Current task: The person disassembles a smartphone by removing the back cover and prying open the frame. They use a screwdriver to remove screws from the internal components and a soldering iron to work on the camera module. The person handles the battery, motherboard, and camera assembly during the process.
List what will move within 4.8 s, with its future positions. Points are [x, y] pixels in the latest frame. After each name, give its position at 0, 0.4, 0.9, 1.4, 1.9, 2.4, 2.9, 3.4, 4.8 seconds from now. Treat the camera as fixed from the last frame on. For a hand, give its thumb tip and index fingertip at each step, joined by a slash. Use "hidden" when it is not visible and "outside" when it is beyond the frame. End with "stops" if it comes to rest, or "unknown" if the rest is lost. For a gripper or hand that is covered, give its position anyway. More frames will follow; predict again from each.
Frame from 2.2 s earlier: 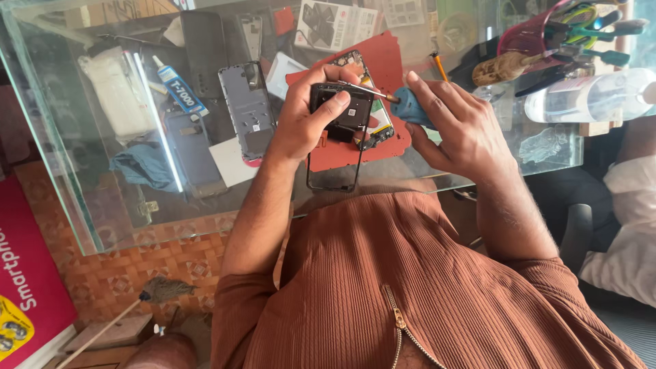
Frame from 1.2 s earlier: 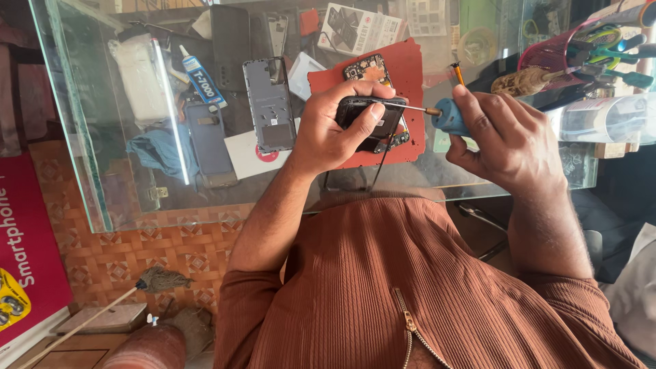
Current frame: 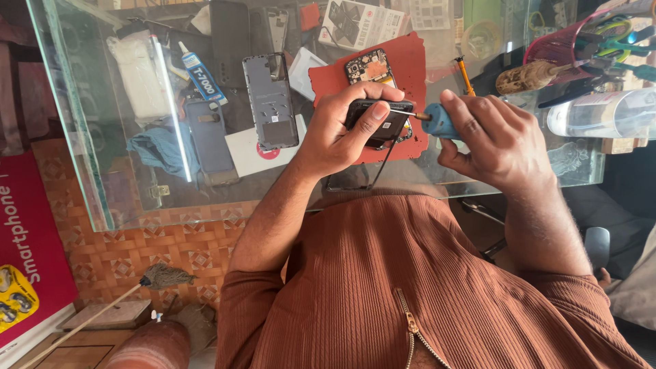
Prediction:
blue rotary tool with metal tip: [444, 122] [443, 120] [442, 123] [442, 121] [440, 122] [439, 121] [438, 120] [440, 120] [429, 123]
right hand: [447, 133]/[448, 89] [444, 132]/[447, 89] [444, 133]/[446, 92] [442, 133]/[445, 90] [441, 133]/[447, 91] [438, 133]/[442, 92] [438, 132]/[441, 91] [443, 128]/[444, 91] [432, 135]/[435, 95]

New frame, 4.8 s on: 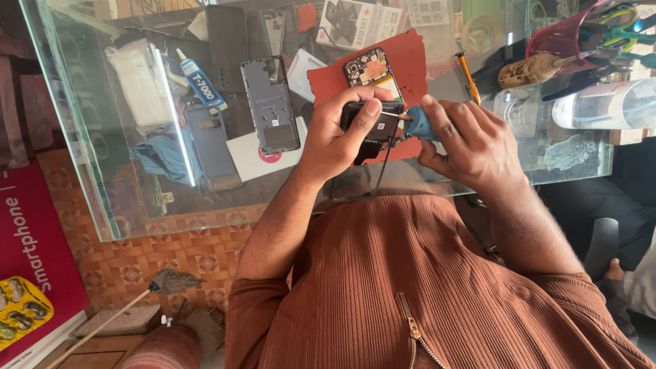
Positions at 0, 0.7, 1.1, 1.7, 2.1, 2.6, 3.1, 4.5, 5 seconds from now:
left hand: [377, 106]/[389, 99] [381, 109]/[389, 104] [377, 105]/[384, 97] [378, 103]/[385, 95] [376, 102]/[384, 94] [375, 102]/[378, 88] [376, 99]/[376, 82] [369, 101]/[365, 84] [372, 101]/[359, 85]

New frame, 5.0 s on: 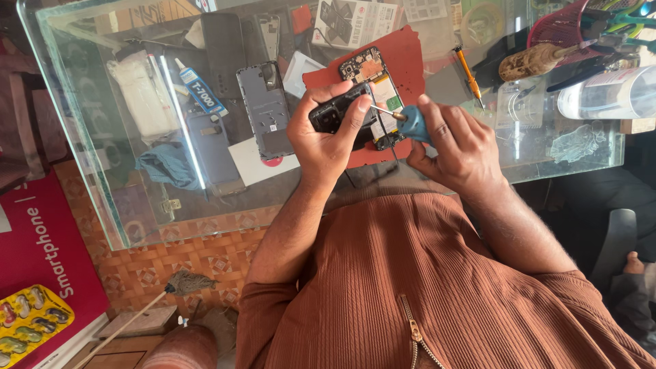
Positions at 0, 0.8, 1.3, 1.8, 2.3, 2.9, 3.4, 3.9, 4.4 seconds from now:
black phone mid-frame with camera cover: [355, 134] [356, 143] [337, 121] [355, 99] [323, 78] [314, 79] [305, 81] [301, 82] [288, 87]
blue rotary tool with metal tip: [417, 124] [422, 121] [422, 142] [444, 113] [432, 130] [417, 153] [415, 154] [412, 152] [410, 149]
left hand: [363, 102]/[349, 87] [374, 107]/[366, 98] [274, 81]/[297, 60] [311, 86]/[294, 59] [334, 124]/[325, 107] [342, 124]/[315, 102] [354, 129]/[325, 107] [359, 131]/[341, 106] [356, 128]/[343, 113]
right hand: [418, 136]/[425, 93] [419, 135]/[425, 92] [430, 154]/[404, 122] [464, 106]/[425, 90] [432, 151]/[427, 120] [419, 168]/[419, 120] [417, 166]/[420, 122] [413, 167]/[417, 121] [410, 164]/[415, 118]

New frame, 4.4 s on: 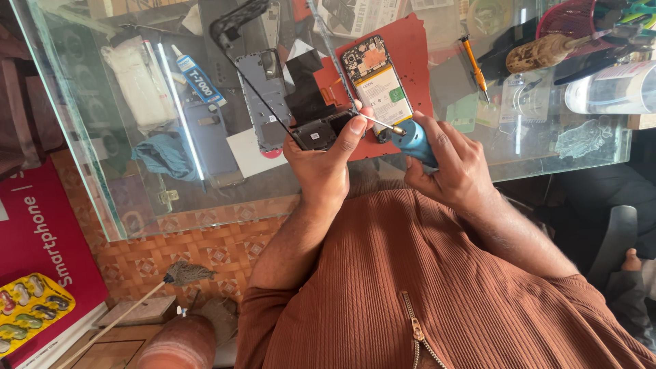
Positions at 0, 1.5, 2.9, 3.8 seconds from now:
black phone mid-frame with camera cover: [290, 77] [316, 80] [329, 120] [323, 120]
blue rotary tool with metal tip: [416, 142] [436, 133] [455, 84] [457, 95]
small orange screwdriver: [475, 67] [475, 67] [464, 54] [499, 62]
left hand: [361, 121]/[348, 104] [307, 100]/[301, 80] [333, 89]/[343, 83] [359, 155]/[335, 98]
right hand: [416, 158]/[422, 111] [444, 130]/[420, 106] [439, 92]/[474, 62] [386, 137]/[406, 96]

